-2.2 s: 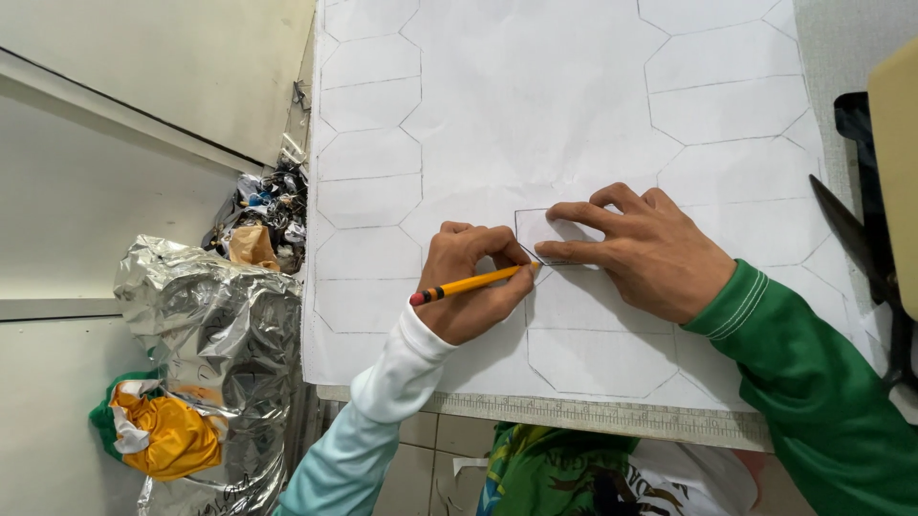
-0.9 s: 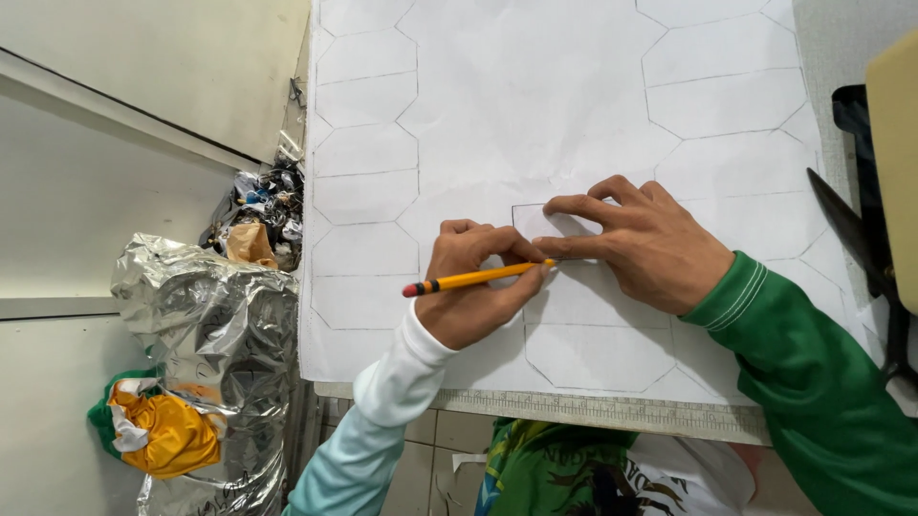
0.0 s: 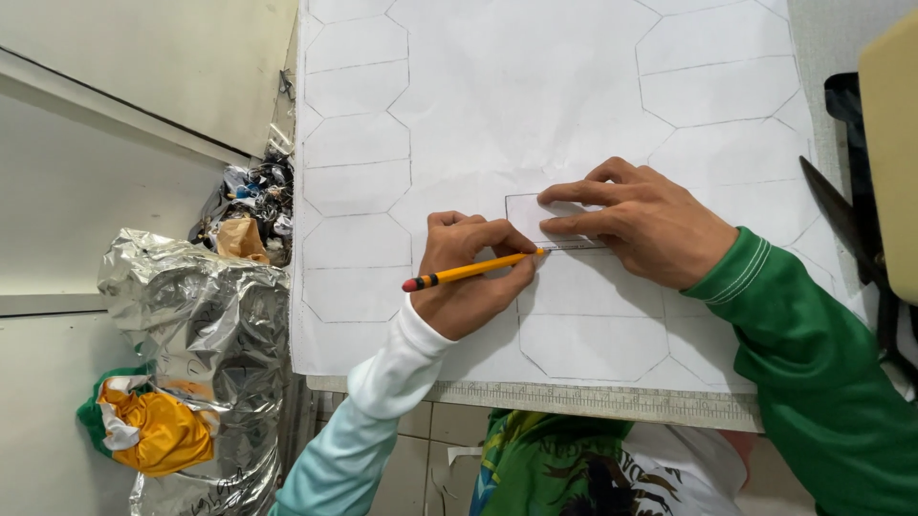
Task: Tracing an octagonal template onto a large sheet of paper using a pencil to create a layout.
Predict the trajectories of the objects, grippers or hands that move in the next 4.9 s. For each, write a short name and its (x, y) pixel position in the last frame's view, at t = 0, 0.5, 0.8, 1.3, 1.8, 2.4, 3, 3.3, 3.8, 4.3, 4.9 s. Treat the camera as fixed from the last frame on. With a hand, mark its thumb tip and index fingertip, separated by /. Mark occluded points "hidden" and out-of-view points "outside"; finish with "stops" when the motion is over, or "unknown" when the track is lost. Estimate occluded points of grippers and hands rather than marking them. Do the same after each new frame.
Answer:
yellow pencil with red eraser: (476, 268) (468, 267) (480, 258) (489, 256) (488, 255) (539, 265) (561, 277) (549, 272) (400, 187) (458, 133) (466, 131)
white half-octagon template: (577, 219) (576, 220) (574, 219) (575, 218) (575, 219) (573, 216) (573, 213) (572, 213) (584, 197) (675, 153) (671, 123)
left hand: (532, 259)/(534, 255) (522, 258)/(526, 257) (533, 254)/(527, 251) (554, 255)/(549, 250) (552, 252)/(548, 250) (590, 254)/(587, 254) (609, 258)/(608, 255) (597, 256)/(598, 257) (469, 154)/(471, 142) (494, 99)/(490, 77) (504, 101)/(497, 73)
right hand: (595, 228)/(540, 229) (599, 227)/(543, 231) (600, 228)/(543, 229) (597, 226)/(543, 231) (599, 227)/(543, 231) (596, 227)/(563, 243) (594, 230)/(549, 235) (594, 227)/(560, 238) (605, 211)/(573, 203) (633, 172)/(659, 134) (666, 119)/(705, 97)

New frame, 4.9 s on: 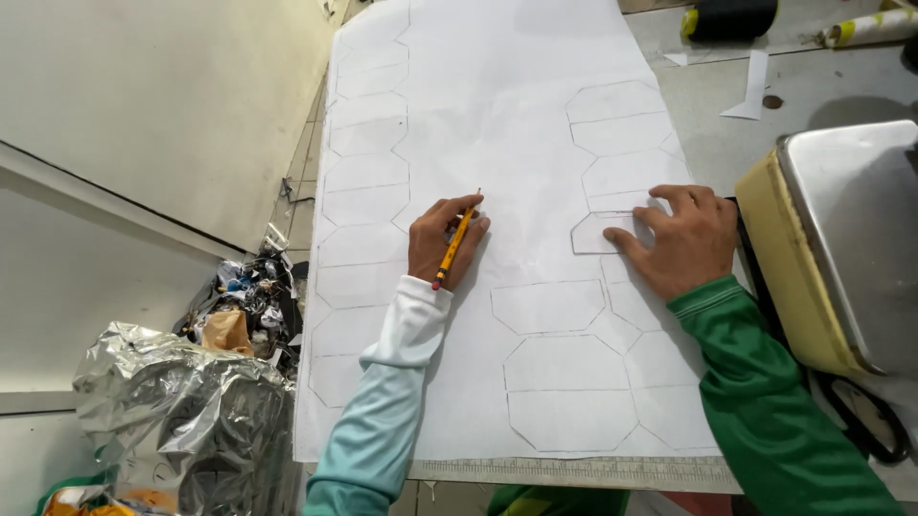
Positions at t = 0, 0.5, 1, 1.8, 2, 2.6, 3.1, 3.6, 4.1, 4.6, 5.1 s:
yellow pencil with red eraser: (458, 239) (470, 243) (472, 242) (512, 303) (528, 308) (667, 294) (629, 276) (637, 274) stops
white half-octagon template: (617, 234) (565, 239) (541, 268) (561, 272) (561, 260) (559, 267) (551, 271) stops
left hand: (487, 218)/(481, 197) (493, 226)/(489, 202) (499, 229)/(489, 196) (558, 268)/(555, 250) (568, 286)/(548, 271) (554, 300)/(539, 248) (516, 280)/(514, 253) (506, 274)/(512, 250) (508, 278)/(513, 253) (508, 278)/(513, 253) (502, 285)/(514, 256)
right hand: (612, 231)/(639, 215) (583, 254)/(590, 229) (573, 268)/(565, 238) (568, 275)/(555, 247) (566, 291)/(552, 269) (628, 264)/(633, 247) (591, 270)/(590, 252) (596, 265)/(593, 245) (597, 271)/(592, 249) stops

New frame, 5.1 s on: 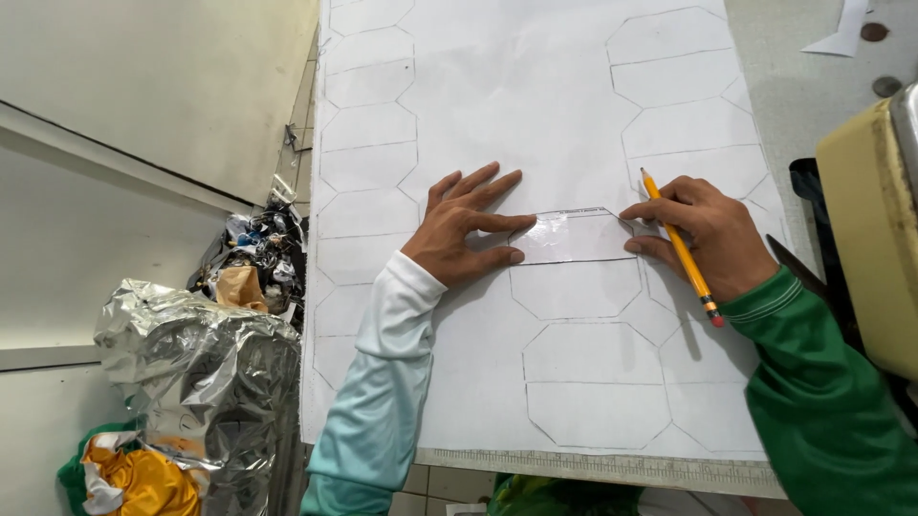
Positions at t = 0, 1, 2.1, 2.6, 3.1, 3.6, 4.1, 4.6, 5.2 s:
left hand: (522, 258)/(537, 223) (520, 260)/(534, 226) (545, 248)/(536, 226) (546, 244)/(537, 225) (530, 247)/(527, 239) (532, 249)/(530, 237) (533, 249)/(531, 238) (531, 248)/(524, 240) (544, 257)/(581, 250)

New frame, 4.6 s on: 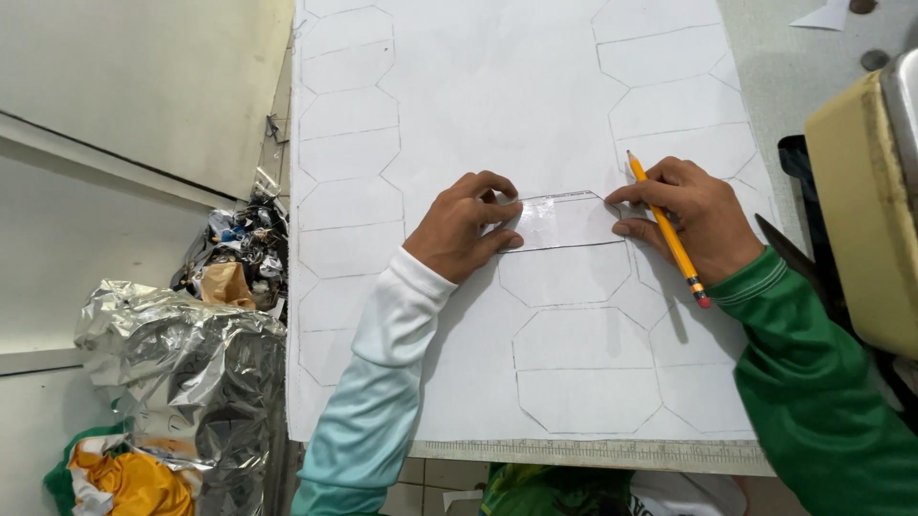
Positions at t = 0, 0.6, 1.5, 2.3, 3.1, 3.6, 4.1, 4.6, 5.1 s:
yellow pencil with red eraser: (667, 228) (667, 231) (662, 229) (658, 231) (696, 199) (699, 182) (717, 195) (725, 207) (733, 209)
left hand: (517, 239)/(511, 230) (531, 247)/(569, 240) (573, 245)/(613, 245) (603, 285)/(611, 232) (618, 289)/(612, 239) (616, 289)/(610, 237) (618, 290)/(609, 237) (624, 294)/(606, 231) (628, 293)/(606, 229)
right hand: (613, 227)/(611, 199) (619, 226)/(615, 200) (618, 223)/(611, 200) (611, 225)/(608, 199) (632, 189)/(636, 183) (625, 183)/(635, 180) (637, 191)/(647, 192) (652, 199)/(650, 195) (656, 202)/(657, 194)

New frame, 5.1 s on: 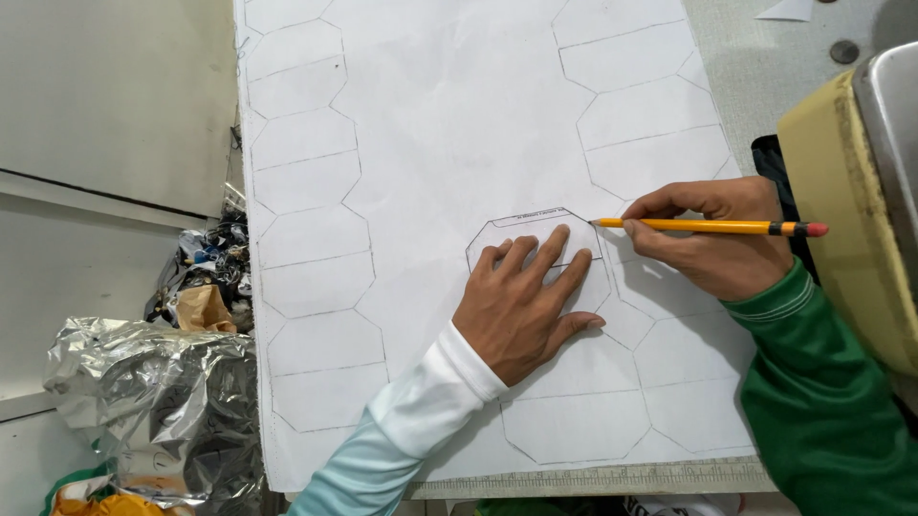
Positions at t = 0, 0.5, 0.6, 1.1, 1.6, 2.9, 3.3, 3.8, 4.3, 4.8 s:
yellow pencil with red eraser: (709, 226) (713, 229) (711, 229) (706, 238) (711, 286) (682, 314) (687, 339) (693, 289) (616, 118) (567, 153)
right hand: (629, 221)/(630, 212) (630, 226)/(633, 216) (629, 221)/(634, 216) (630, 225)/(630, 218) (639, 249)/(644, 231) (624, 273)/(626, 257) (632, 295)/(635, 278) (630, 251)/(633, 232) (549, 144)/(549, 154) (508, 187)/(511, 190)

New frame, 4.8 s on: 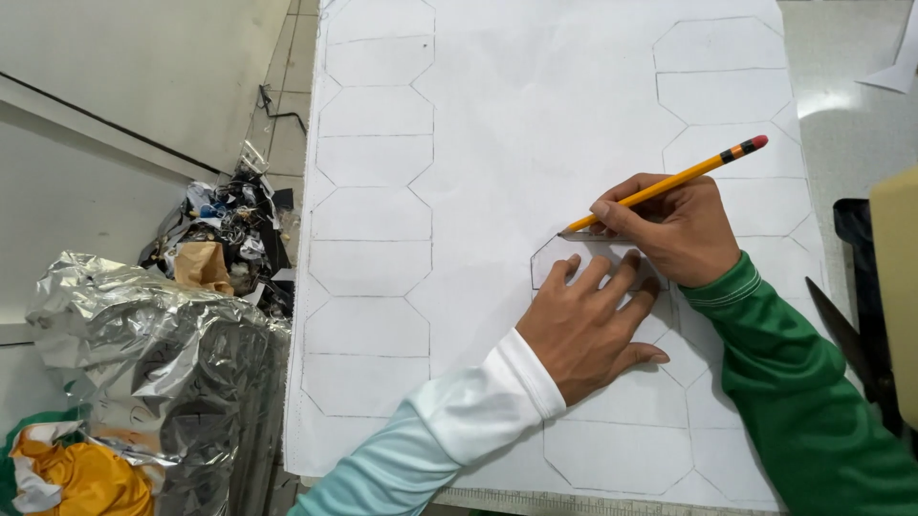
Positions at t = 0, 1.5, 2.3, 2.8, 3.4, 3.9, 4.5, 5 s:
yellow pencil with red eraser: (663, 186) (679, 184) (689, 181) (762, 180) (608, 177) (608, 178) (606, 178) (628, 157)
right hand: (592, 208)/(592, 211) (610, 201)/(609, 212) (618, 200)/(619, 209) (670, 192)/(676, 200) (553, 214)/(559, 225) (556, 216)/(560, 227) (557, 217)/(559, 226) (571, 198)/(577, 204)

